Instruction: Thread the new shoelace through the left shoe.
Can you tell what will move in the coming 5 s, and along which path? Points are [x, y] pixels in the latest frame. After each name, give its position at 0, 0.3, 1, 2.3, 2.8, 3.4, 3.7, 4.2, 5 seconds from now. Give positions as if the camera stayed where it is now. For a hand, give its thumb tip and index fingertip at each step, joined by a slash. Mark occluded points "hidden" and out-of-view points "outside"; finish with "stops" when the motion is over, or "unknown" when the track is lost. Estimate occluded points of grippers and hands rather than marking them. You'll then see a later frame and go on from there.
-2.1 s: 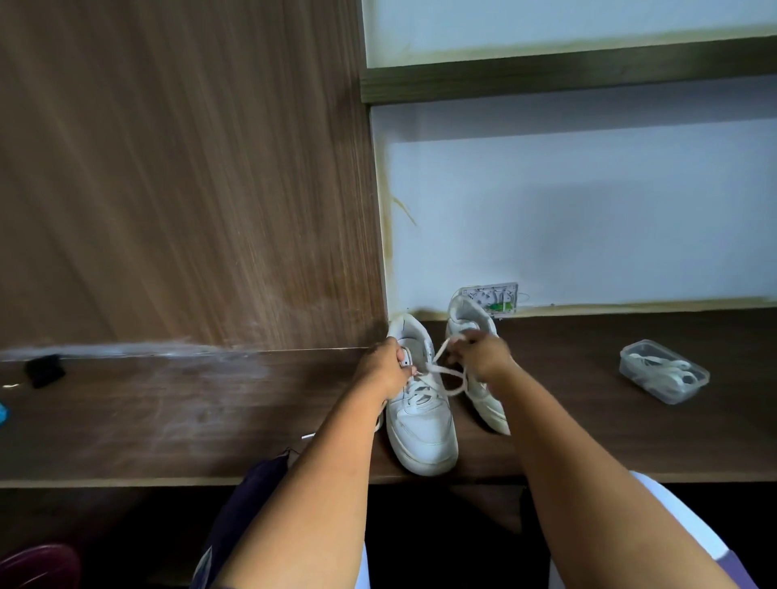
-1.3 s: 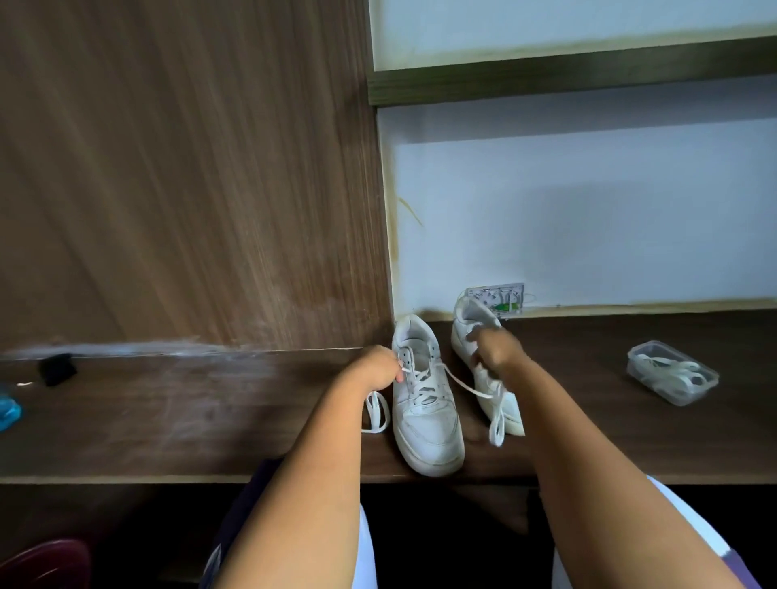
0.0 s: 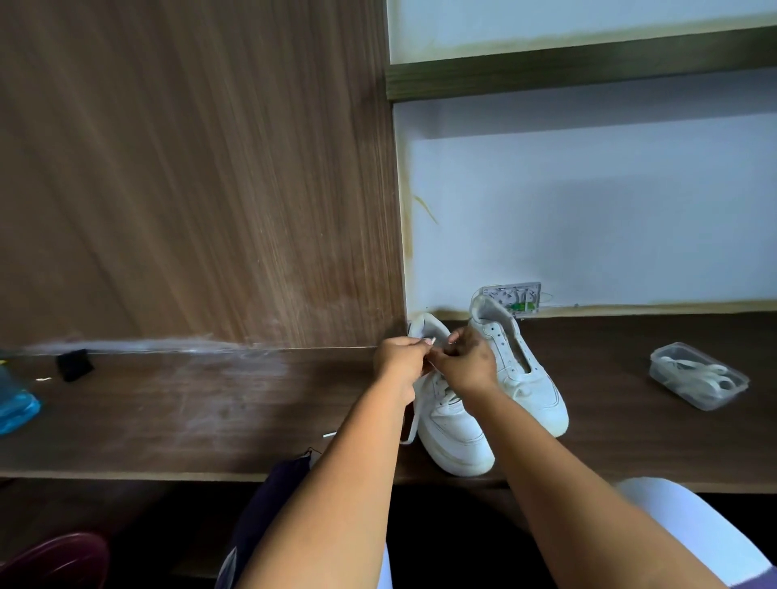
white sneaker: [448, 407] [449, 405] [452, 405] [459, 401] [459, 401] [458, 401] [458, 401] [458, 401] [465, 403]
white shoelace: [441, 389] [440, 385] [445, 385] [449, 367] [442, 354] [447, 362] [431, 332] [438, 319] [478, 381]
left hand: [435, 346]/[436, 346] [413, 354]/[421, 356] [416, 359]/[428, 361] [426, 347]/[433, 355] [432, 348]/[435, 358] [429, 387]/[431, 392] [401, 297]/[401, 288] [405, 281]/[417, 267] [447, 361]/[450, 352]
right hand: [434, 350]/[448, 344] [446, 349]/[445, 343] [454, 348]/[446, 345] [471, 271]/[466, 275] [477, 250]/[479, 256] [436, 303]/[418, 295] [429, 352]/[414, 340] [461, 330]/[472, 280] [497, 256]/[503, 292]

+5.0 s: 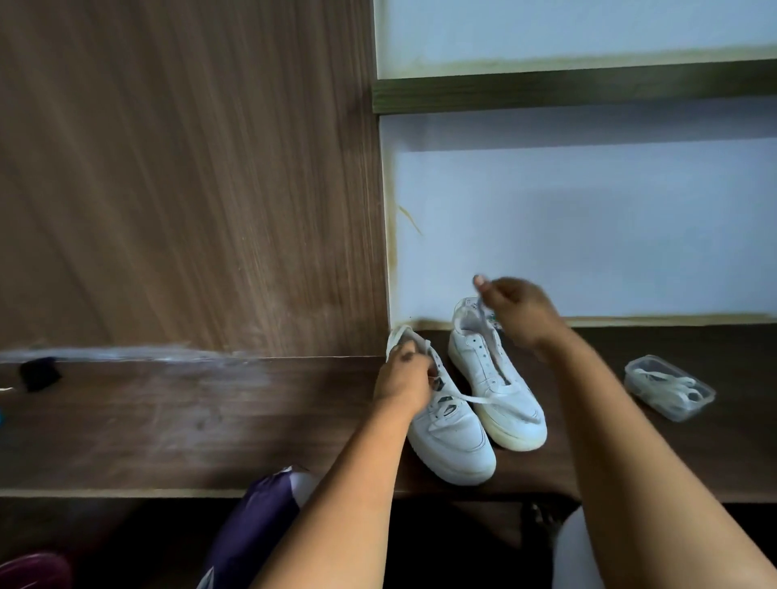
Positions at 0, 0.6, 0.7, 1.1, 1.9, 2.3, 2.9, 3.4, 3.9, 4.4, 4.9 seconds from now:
white sneaker: [447, 417] [448, 415] [448, 416] [448, 416] [450, 412] [453, 412] [415, 411] [416, 407] [417, 408] [416, 401] [407, 408]
white shoelace: [459, 395] [454, 389] [451, 389] [448, 395] [450, 396] [451, 397] [421, 393] [418, 394] [418, 394] [412, 381] [418, 372]
left hand: [429, 373]/[432, 364] [422, 377]/[418, 383] [411, 375]/[410, 381] [426, 372]/[427, 378] [426, 368]/[429, 380] [422, 375]/[431, 379] [383, 373]/[390, 375] [385, 373]/[390, 374] [384, 375]/[385, 373] [381, 362]/[393, 351] [386, 347]/[390, 356]
right hand: [479, 271]/[485, 306] [460, 358]/[439, 362] [449, 353]/[433, 365] [432, 361]/[438, 371] [430, 359]/[441, 373] [433, 356]/[438, 362] [394, 362]/[400, 374] [399, 370]/[403, 373] [400, 366]/[403, 372] [397, 343]/[400, 351] [458, 349]/[451, 342]

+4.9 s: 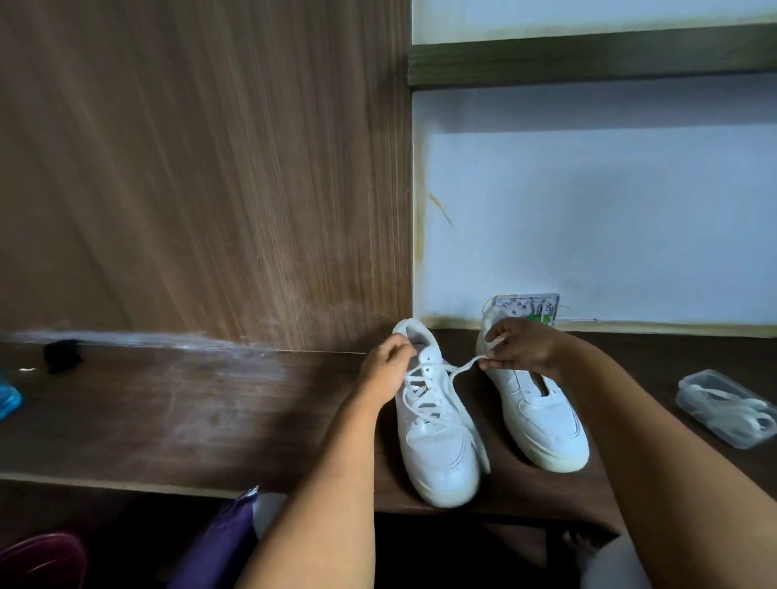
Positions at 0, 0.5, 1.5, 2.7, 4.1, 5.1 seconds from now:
white sneaker: [433, 419] [437, 429] [443, 431] [434, 429] stops
white shoelace: [444, 376] [461, 443] [468, 434] [440, 374] [439, 404] [432, 388]
left hand: [411, 348]/[414, 358] [440, 343]/[437, 349] [430, 368]/[431, 342] [383, 254]/[386, 241] [433, 367]/[434, 379] [431, 403]/[436, 379]
right hand: [490, 354]/[483, 346] [487, 350]/[490, 330] [462, 383]/[455, 379] [460, 391]/[450, 355] [453, 381]/[451, 384] [453, 369]/[454, 359]

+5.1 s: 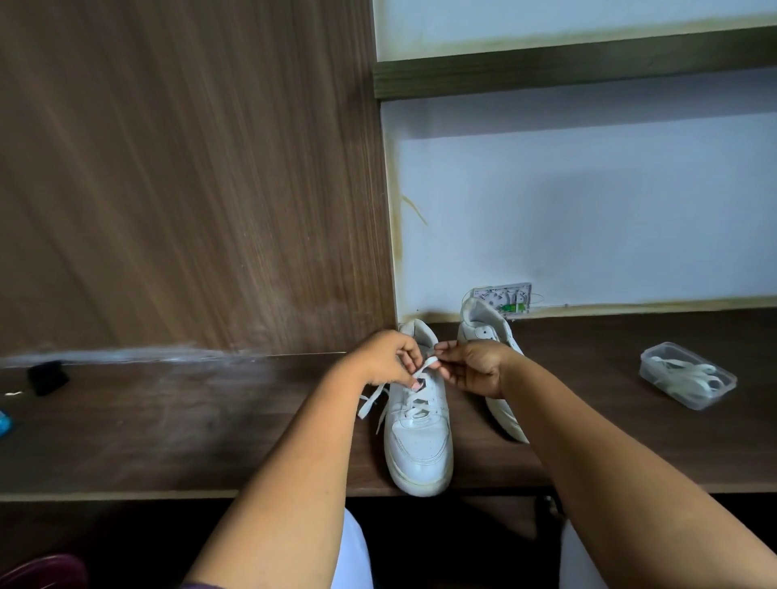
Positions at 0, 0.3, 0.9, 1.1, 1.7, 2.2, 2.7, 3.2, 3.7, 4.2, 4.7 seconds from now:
white sneaker: [418, 417] [418, 415] [418, 416] [417, 416] [418, 416] [418, 415] [418, 417] [419, 415] [417, 416] [402, 404] [422, 417]
white shoelace: [416, 376] [418, 377] [419, 373] [418, 374] [418, 384] [419, 386] [421, 383] [420, 382] [415, 380] [406, 361] [414, 359]
left hand: [417, 391]/[420, 369] [419, 372]/[420, 370] [426, 351]/[420, 358] [423, 354]/[421, 360] [422, 366]/[424, 364] [420, 368]/[423, 361] [424, 362]/[424, 351] [420, 361]/[418, 365] [418, 362]/[420, 365] [385, 324]/[388, 328] [398, 330]/[391, 333]
right hand: [435, 358]/[435, 348] [448, 371]/[433, 354] [433, 362]/[432, 364] [434, 358]/[433, 364] [436, 368]/[431, 372] [436, 376]/[434, 366] [437, 380]/[435, 361] [436, 370]/[435, 361] [431, 355]/[426, 348] [437, 348]/[433, 356] [429, 344]/[427, 353]

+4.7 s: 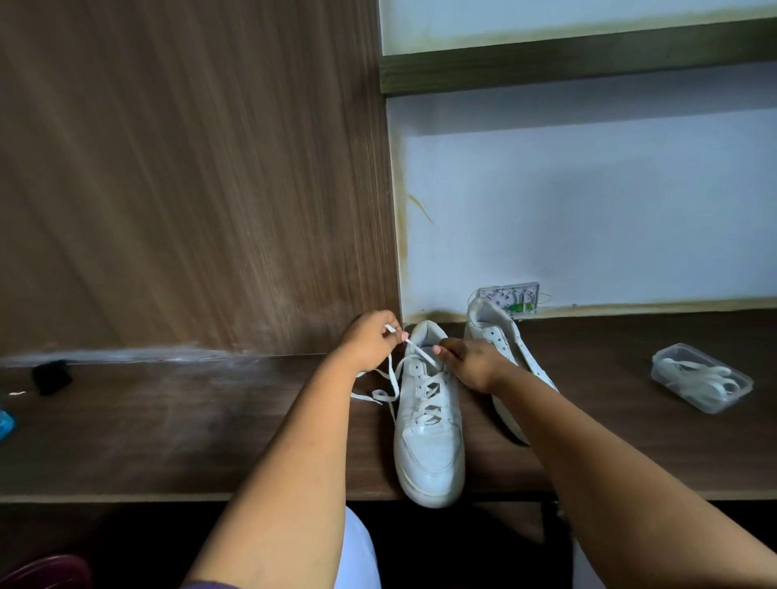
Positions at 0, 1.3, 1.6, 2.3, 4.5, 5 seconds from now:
white sneaker: [429, 420] [448, 412] stops
white shoelace: [420, 361] [445, 354] [447, 355] [460, 377] hidden [357, 396]
left hand: [404, 331]/[397, 333] [418, 299]/[414, 309] [433, 309]/[423, 322] [411, 308]/[411, 324] unknown
right hand: [436, 346]/[433, 354] [441, 297]/[433, 293] [454, 303]/[454, 316] [455, 335]/[454, 335] [466, 352]/[444, 359] [445, 346]/[438, 348]

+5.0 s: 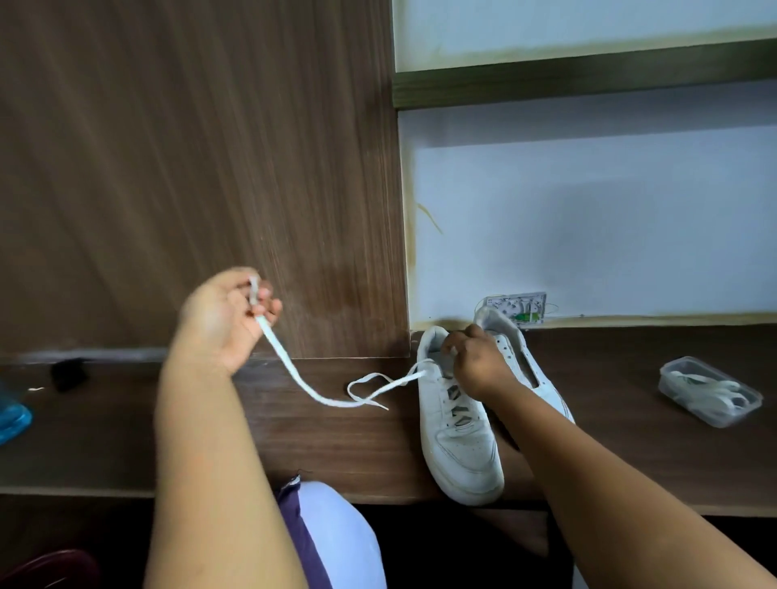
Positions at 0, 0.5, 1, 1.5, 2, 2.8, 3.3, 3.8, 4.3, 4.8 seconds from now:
white sneaker: [456, 420] [442, 431] [456, 424] stops
white shoelace: [364, 398] [363, 392] [396, 358] [426, 364] [421, 381] [457, 394] [457, 398] [456, 396] [455, 387] [458, 384]
left hand: [265, 276]/[261, 279] [359, 317]/[366, 319] [343, 387]/[343, 396] [393, 307]/[407, 335] [316, 263]/[331, 266] [435, 353]/[448, 354] [437, 353]/[450, 352] [453, 361]/[457, 364] [451, 349]/[451, 364] [436, 365]/[430, 364]
right hand: [451, 353]/[444, 355] [414, 382]/[411, 367] [397, 332]/[411, 331] [410, 324]/[396, 310] [447, 394]/[430, 394] [475, 362]/[455, 366] [487, 364]/[463, 364] [475, 366]/[470, 362] [500, 348]/[501, 345] [525, 334]/[524, 331]

